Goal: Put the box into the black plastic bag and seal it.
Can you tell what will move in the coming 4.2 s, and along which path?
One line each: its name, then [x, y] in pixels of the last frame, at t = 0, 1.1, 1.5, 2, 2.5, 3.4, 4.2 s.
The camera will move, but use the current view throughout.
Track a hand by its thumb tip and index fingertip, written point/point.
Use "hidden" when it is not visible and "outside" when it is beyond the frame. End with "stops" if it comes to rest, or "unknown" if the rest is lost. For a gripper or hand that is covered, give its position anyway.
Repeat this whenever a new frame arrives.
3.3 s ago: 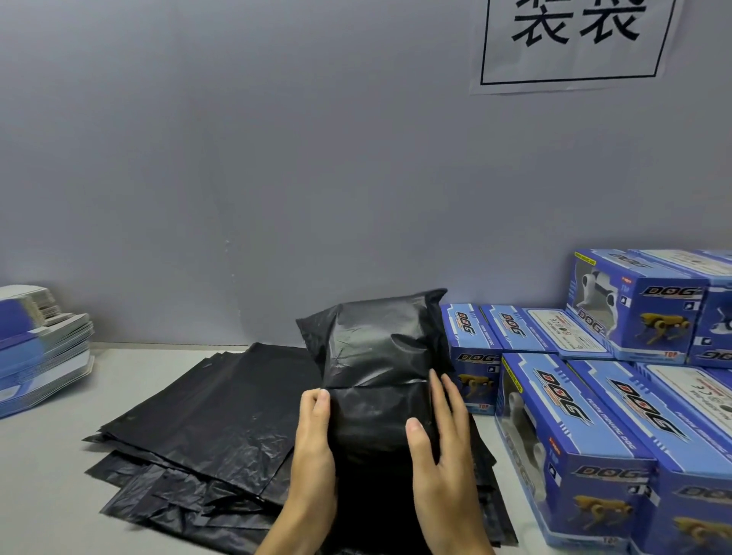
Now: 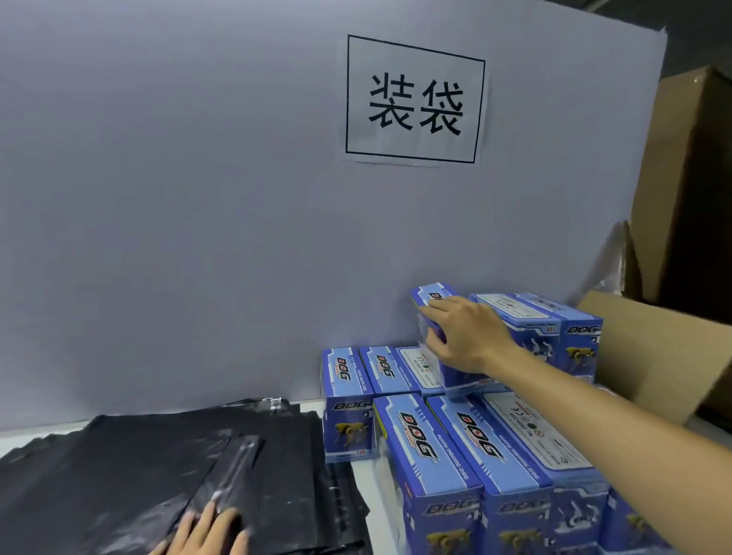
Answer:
blue toy dog box: hidden [235, 520] [225, 483] [288, 434] [289, 450] [266, 503] [270, 483]
black plastic bag: [143, 481] [143, 481] [143, 481] [143, 481] [107, 522] [96, 506] [82, 502]

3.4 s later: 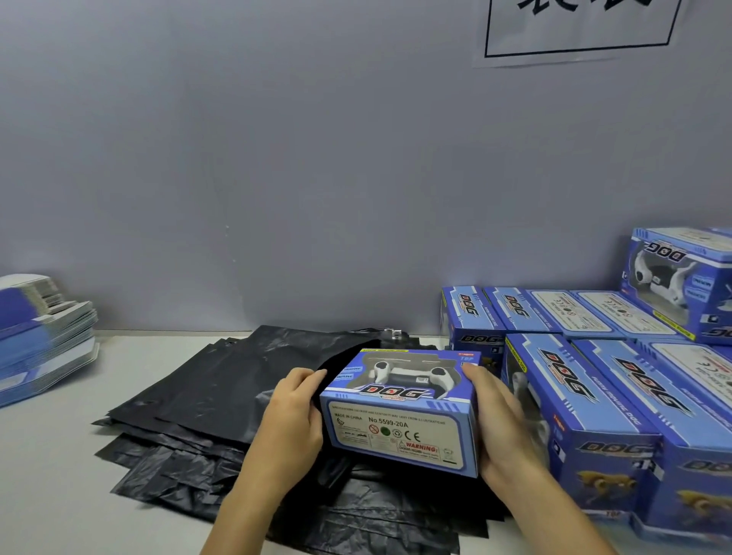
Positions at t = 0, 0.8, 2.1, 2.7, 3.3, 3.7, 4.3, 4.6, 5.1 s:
blue toy dog box: [403, 410] [405, 395] [392, 410] [398, 416] [403, 409] [380, 405] [443, 408] hidden hidden
black plastic bag: [269, 389] [260, 383] [283, 361] [294, 362] [318, 356] [292, 330] [362, 329] [396, 347] [360, 371]
left hand: [311, 394]/[325, 362] [311, 410]/[318, 348] [336, 380]/[338, 355] [343, 374]/[357, 358] [346, 372]/[295, 371] [329, 361]/[297, 368] [388, 398]/[364, 376] [415, 446]/[394, 411] [355, 367]/[355, 383]
right hand: [461, 366]/[448, 371] [460, 366]/[466, 364] [440, 375]/[451, 366] [431, 384]/[444, 371] [434, 380]/[450, 366] [410, 393]/[414, 379] [409, 406]/[426, 381] [427, 404]/[462, 381] [401, 414]/[444, 382]

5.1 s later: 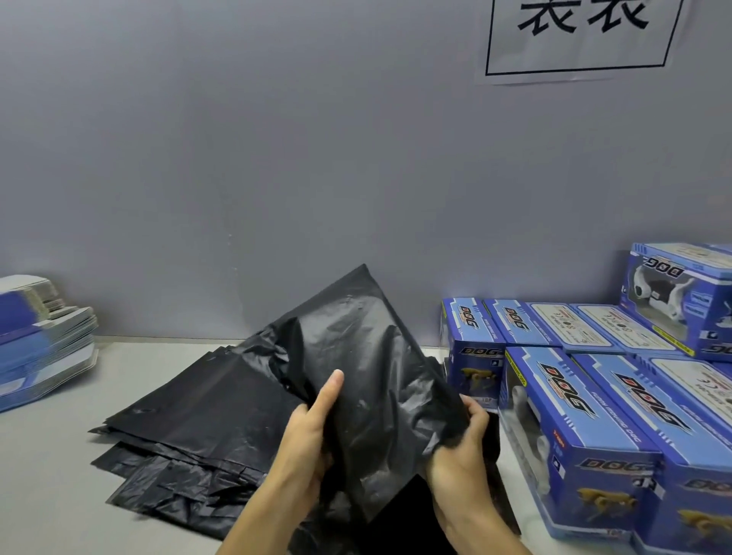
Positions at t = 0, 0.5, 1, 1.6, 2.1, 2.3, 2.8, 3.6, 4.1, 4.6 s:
black plastic bag: [360, 383] [355, 389] [360, 411] [366, 409] [370, 412] [370, 415] [370, 417] [367, 396] [361, 393] [359, 414]
left hand: [355, 379]/[355, 394] [346, 383]/[345, 395] [333, 385]/[320, 391] [353, 398]/[346, 372] [339, 444]/[364, 391] [324, 443]/[358, 389] [293, 454]/[349, 458] [311, 449]/[336, 446] [282, 376]/[295, 382] [299, 404]/[286, 430]
right hand: [401, 427]/[444, 395] [397, 417]/[415, 385] [431, 420]/[444, 388] [457, 417]/[451, 420] [470, 425]/[471, 408] [475, 426]/[476, 409] [475, 431]/[444, 422] [468, 440]/[441, 433] [446, 403]/[446, 410] [423, 430]/[446, 452]

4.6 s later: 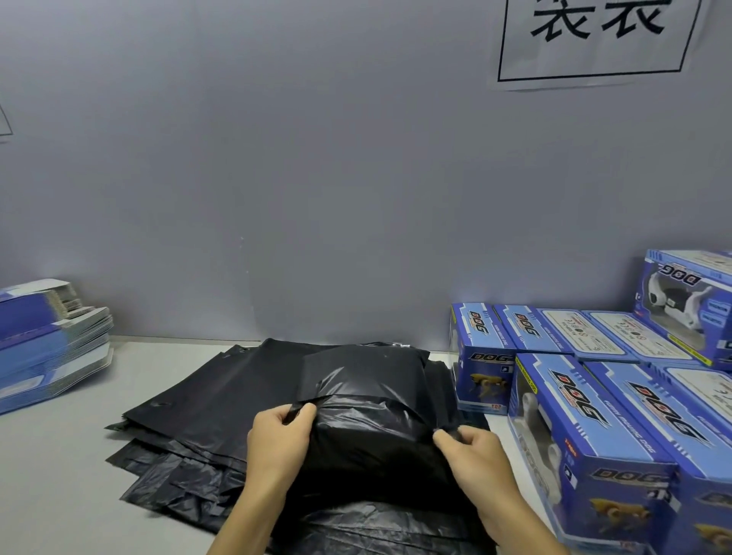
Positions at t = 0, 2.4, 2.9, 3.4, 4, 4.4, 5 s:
blue toy dog box: [690, 307] [690, 307] [690, 307] [690, 307] hidden hidden [398, 372]

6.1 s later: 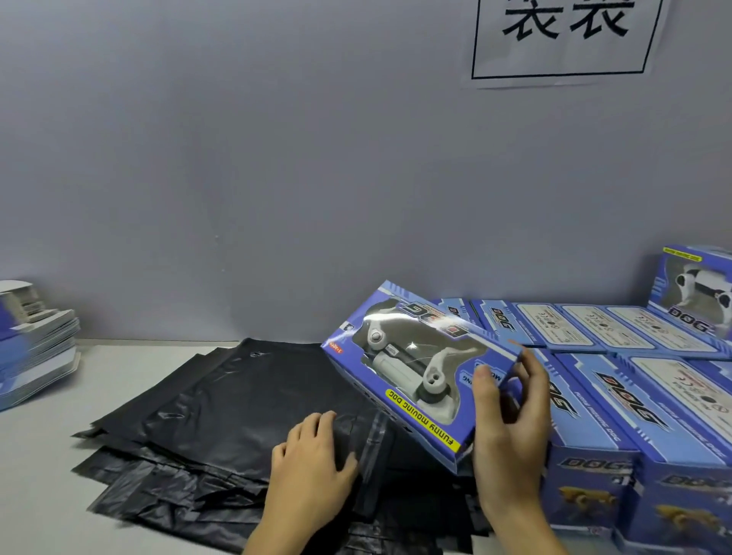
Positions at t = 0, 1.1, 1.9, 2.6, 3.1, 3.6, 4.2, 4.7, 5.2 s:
blue toy dog box: [420, 375] [382, 448] [392, 430] [409, 417] [403, 411] [401, 418] [391, 439] [400, 440] [399, 441]
black plastic bag: [257, 406] [249, 394] [234, 395] [240, 406] [252, 406] [257, 398] [264, 390] [269, 394] [263, 399]
left hand: [355, 443]/[338, 406] [267, 408]/[285, 392] [308, 409]/[325, 395] [321, 430]/[307, 403] [336, 439]/[337, 433] [300, 412]/[307, 418] [302, 399]/[309, 404] [344, 410]/[355, 408] [369, 418]/[371, 376]
right hand: [476, 367]/[511, 340] [443, 394]/[444, 385] [443, 389]/[460, 390] [462, 384]/[485, 380] [470, 384]/[473, 378] [462, 384]/[446, 381] [449, 386]/[456, 382] [429, 397]/[448, 394] [409, 407]/[430, 392]

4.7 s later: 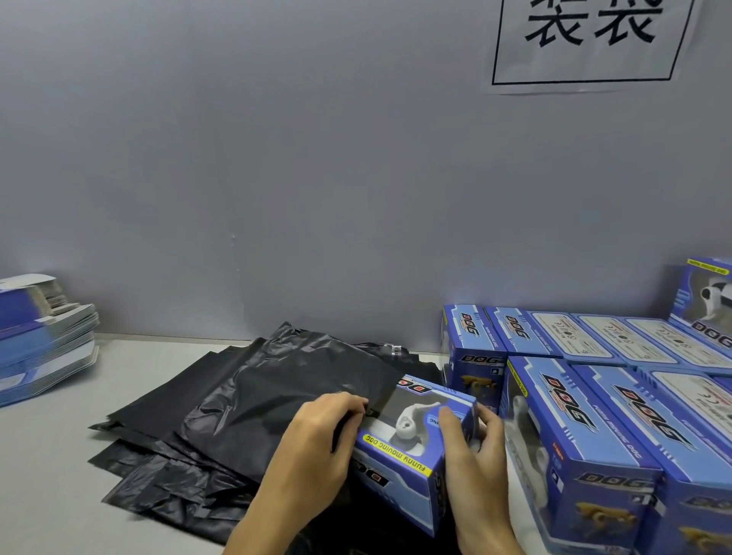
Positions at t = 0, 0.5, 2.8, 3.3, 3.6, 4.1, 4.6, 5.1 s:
black plastic bag: [286, 395] [281, 400] [387, 397] hidden hidden hidden hidden [370, 427]
left hand: [356, 413]/[367, 412] [381, 423]/[384, 381] [332, 380]/[356, 389] unknown
right hand: [442, 404]/[461, 402] [421, 413]/[443, 399] [440, 419]/[434, 402] unknown

